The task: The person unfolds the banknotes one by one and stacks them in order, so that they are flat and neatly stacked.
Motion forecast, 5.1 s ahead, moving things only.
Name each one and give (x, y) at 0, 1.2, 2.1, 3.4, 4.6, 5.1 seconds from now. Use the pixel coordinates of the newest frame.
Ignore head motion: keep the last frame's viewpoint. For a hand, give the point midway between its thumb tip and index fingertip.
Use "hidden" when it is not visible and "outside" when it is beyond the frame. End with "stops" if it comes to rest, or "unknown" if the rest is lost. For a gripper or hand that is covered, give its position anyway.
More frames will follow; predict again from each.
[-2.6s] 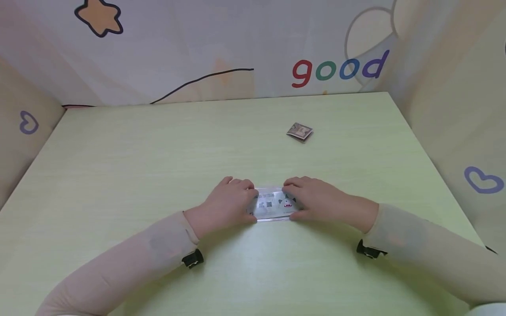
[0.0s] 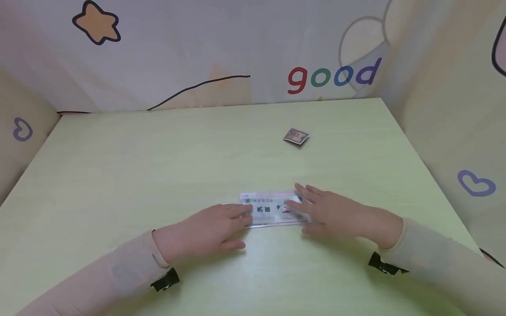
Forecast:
brown play banknote: (296, 137) (296, 137) (296, 137) (278, 155) (270, 163) (265, 167)
left hand: (251, 227) (257, 207) (256, 207) (263, 163) (272, 159) (260, 156)
right hand: (294, 212) (304, 141) (301, 140) (286, 155) (268, 176) (277, 173)

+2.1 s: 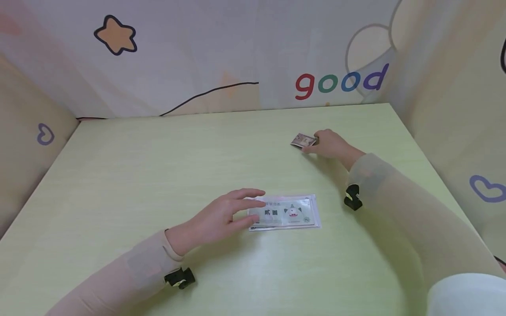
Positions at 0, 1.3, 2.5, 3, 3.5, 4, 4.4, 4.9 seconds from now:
brown play banknote: (304, 141) (286, 159) (278, 166) (273, 170) (277, 187) (282, 210) (283, 214) (284, 215)
left hand: (264, 209) (271, 167) (280, 162) (268, 159) (264, 185) (269, 208) (265, 218) (269, 213)
right hand: (308, 144) (294, 159) (276, 179) (284, 176) (291, 184) (297, 206) (297, 211) (297, 210)

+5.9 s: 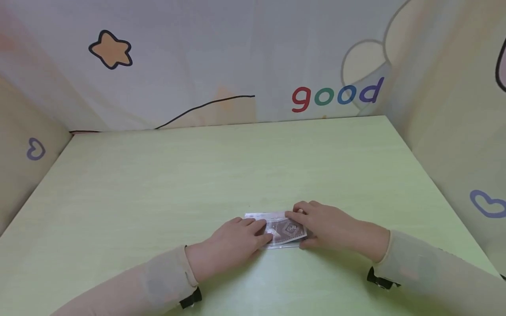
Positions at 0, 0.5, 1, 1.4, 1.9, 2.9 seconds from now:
left hand: (268, 237) (267, 235) (267, 236) (265, 236) (264, 230) (255, 239)
right hand: (293, 225) (293, 228) (295, 232) (294, 230) (296, 223) (299, 236)

